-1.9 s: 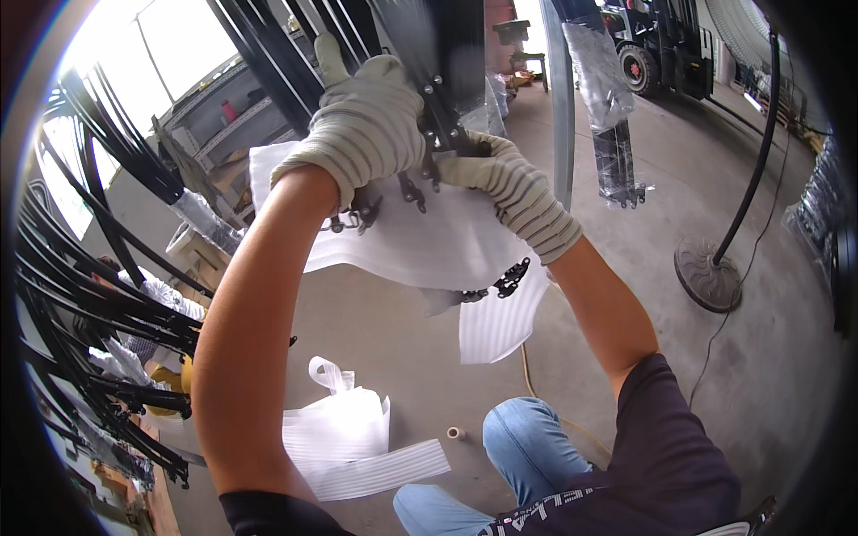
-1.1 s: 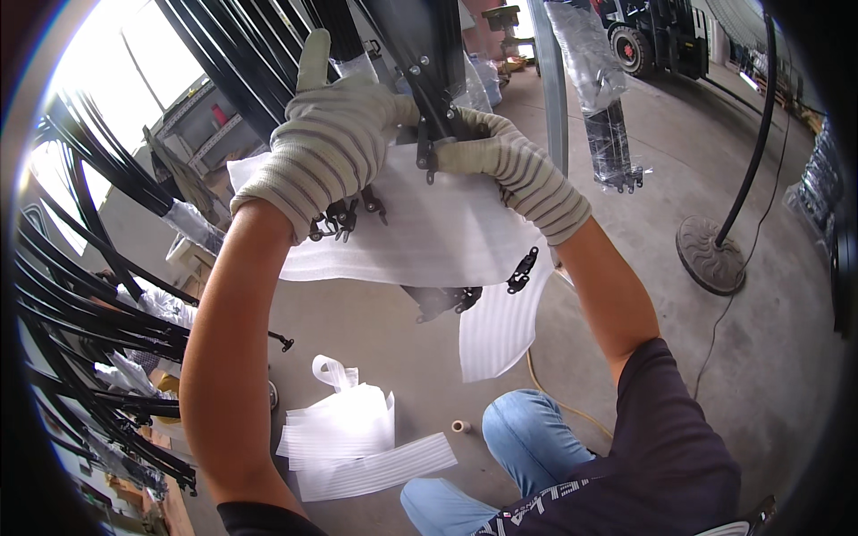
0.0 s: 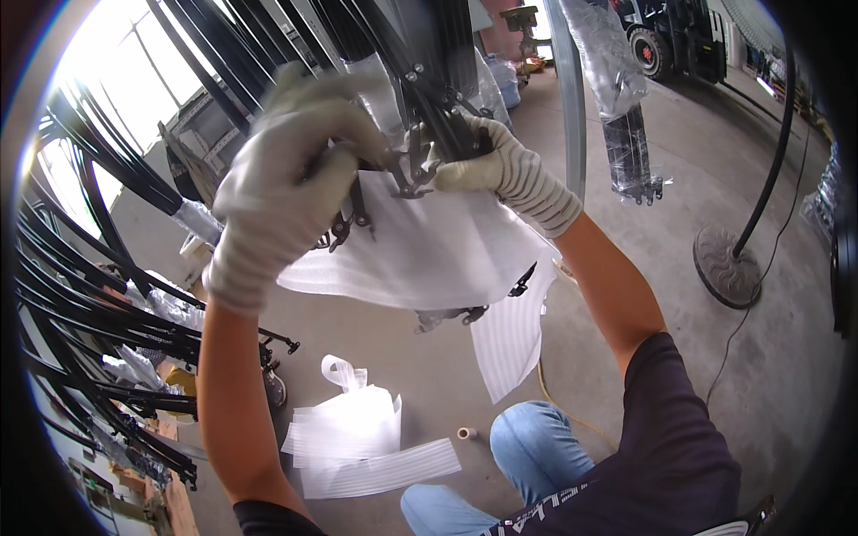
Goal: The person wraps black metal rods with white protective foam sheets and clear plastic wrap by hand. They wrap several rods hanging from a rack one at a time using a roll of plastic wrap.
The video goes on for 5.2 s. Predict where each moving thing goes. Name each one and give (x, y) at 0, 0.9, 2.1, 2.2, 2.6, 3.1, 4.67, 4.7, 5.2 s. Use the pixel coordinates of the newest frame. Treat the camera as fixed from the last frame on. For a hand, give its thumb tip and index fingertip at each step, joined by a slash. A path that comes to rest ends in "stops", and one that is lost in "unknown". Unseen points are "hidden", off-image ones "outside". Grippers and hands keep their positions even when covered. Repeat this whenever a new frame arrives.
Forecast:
white foam sheet: (429, 248) (459, 252) (433, 232) (437, 237) (435, 260) (469, 254) (475, 220) (449, 229) (350, 244)
bundle of black metal rods: (362, 67) (320, 99) (294, 105) (291, 109) (288, 103) (290, 109) (292, 71) (280, 75) (265, 68)
left hand: (336, 153)/(355, 137) (424, 244)/(424, 226) (378, 216)/(362, 189) (392, 210)/(375, 180) (353, 205)/(339, 163) (422, 217)/(384, 191) (323, 166)/(318, 169) (317, 170)/(312, 171) (298, 222)/(301, 203)
right hand: (430, 169)/(424, 142) (443, 146)/(430, 137) (416, 131)/(389, 99) (416, 130)/(386, 103) (427, 159)/(395, 132) (419, 172)/(388, 158) (404, 97)/(373, 75) (380, 118)/(361, 87) (202, 209)/(245, 154)

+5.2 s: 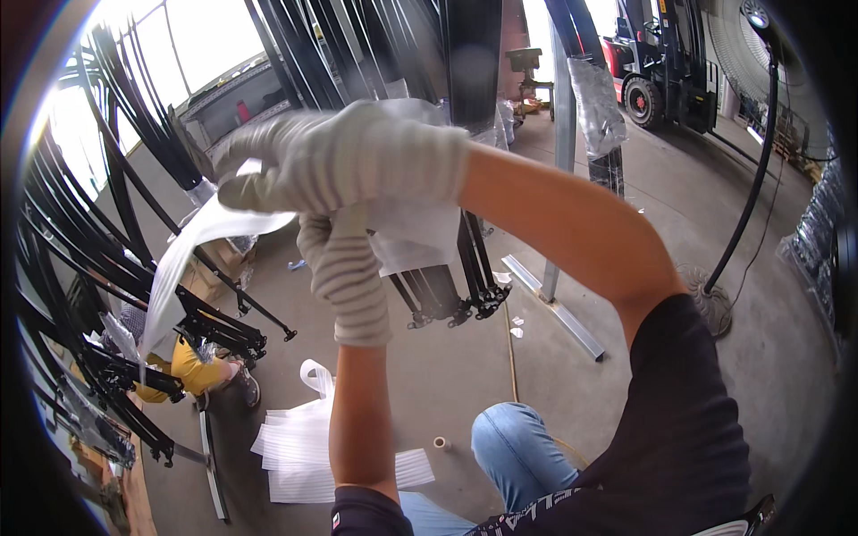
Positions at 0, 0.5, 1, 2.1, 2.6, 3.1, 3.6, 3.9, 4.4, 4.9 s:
white foam sheet: (389, 221) (344, 276) (265, 213) (220, 277) (239, 220) (302, 309) (282, 272) (310, 229) (384, 228) (374, 182)
bundle of black metal rods: (346, 67) (302, 57) (272, 73) (308, 97) (281, 92) (297, 68) (319, 87) (323, 57) (317, 72) (312, 79)
left hand: (347, 196)/(346, 185) (346, 198)/(339, 201) (266, 228)/(279, 220) (285, 231)/(304, 218) (263, 223)/(288, 207) (256, 225)/(279, 214) (328, 186)/(360, 178) (384, 223)/(377, 220) (309, 246)/(296, 224) (342, 184)/(342, 161)
right hand: (276, 161)/(311, 132) (329, 34)/(299, 62) (275, 64)/(251, 84) (310, 272)/(276, 266) (321, 257)/(283, 236) (367, 256)/(358, 247) (352, 224)/(344, 213) (263, 213)/(268, 213) (325, 177)/(317, 172) (289, 50)/(277, 36)

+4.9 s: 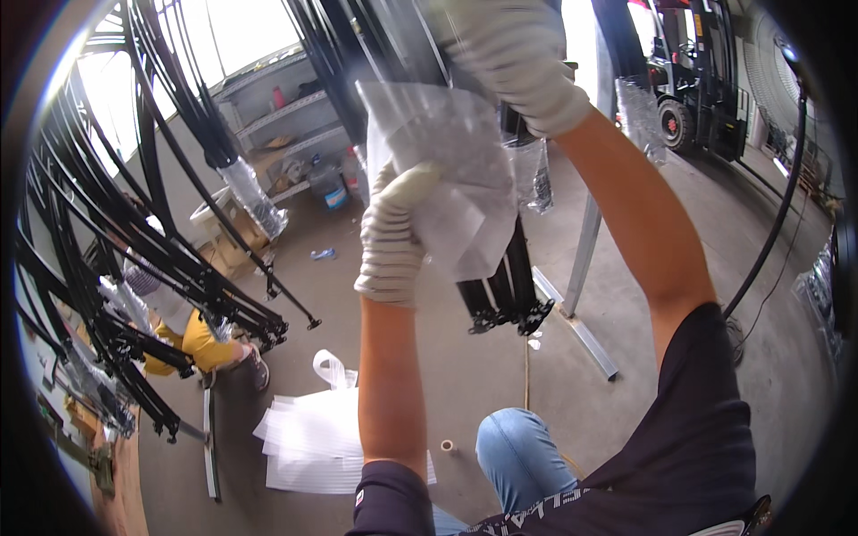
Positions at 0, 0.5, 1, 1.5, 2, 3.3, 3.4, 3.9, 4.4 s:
white foam sheet: (449, 167) (450, 177) (454, 187) (420, 191) (419, 178) (450, 175) (433, 174) (416, 194) (475, 181)
bundle of black metal rods: (395, 54) (400, 34) (394, 41) (380, 42) (385, 35) (428, 47) (410, 56) (410, 55) (344, 57)
left hand: (417, 164)/(415, 142) (402, 174)/(413, 167) (397, 181)/(404, 169) (375, 191)/(391, 169) (376, 174)/(383, 170) (476, 262)/(453, 239) (440, 277)/(433, 245) (460, 303)/(415, 274) (375, 269)/(334, 182)
right hand: (394, 13)/outside (519, 167)/(507, 167) (554, 166)/(551, 157) (519, 183)/(503, 166) (409, 155)/(397, 140) (330, 287)/(332, 260) (323, 289)/(325, 265) (355, 305)/(350, 280) (527, 198)/(523, 156)

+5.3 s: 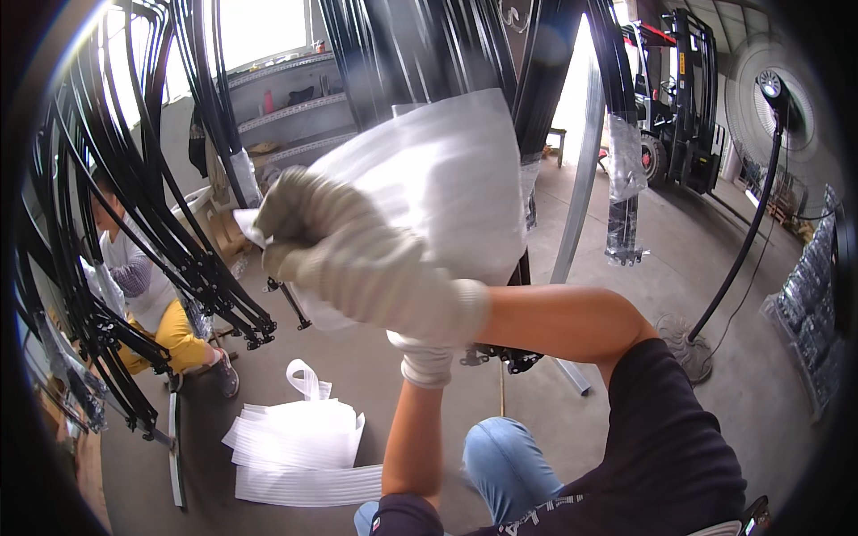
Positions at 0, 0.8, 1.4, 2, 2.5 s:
white foam sheet: (436, 188) (420, 215) (408, 206) (439, 203) (432, 199)
bundle of black metal rods: (429, 54) (420, 82) (423, 63) (430, 95) (411, 87)
left hand: (441, 295)/(427, 281) (437, 313)/(419, 293) (388, 250)/(401, 238) (401, 246)/(405, 256) (445, 213)/(446, 214)
right hand: (275, 253)/(271, 232) (326, 318)/(309, 300) (407, 190)/(445, 137) (471, 171)/(445, 175) (486, 199)/(462, 200)

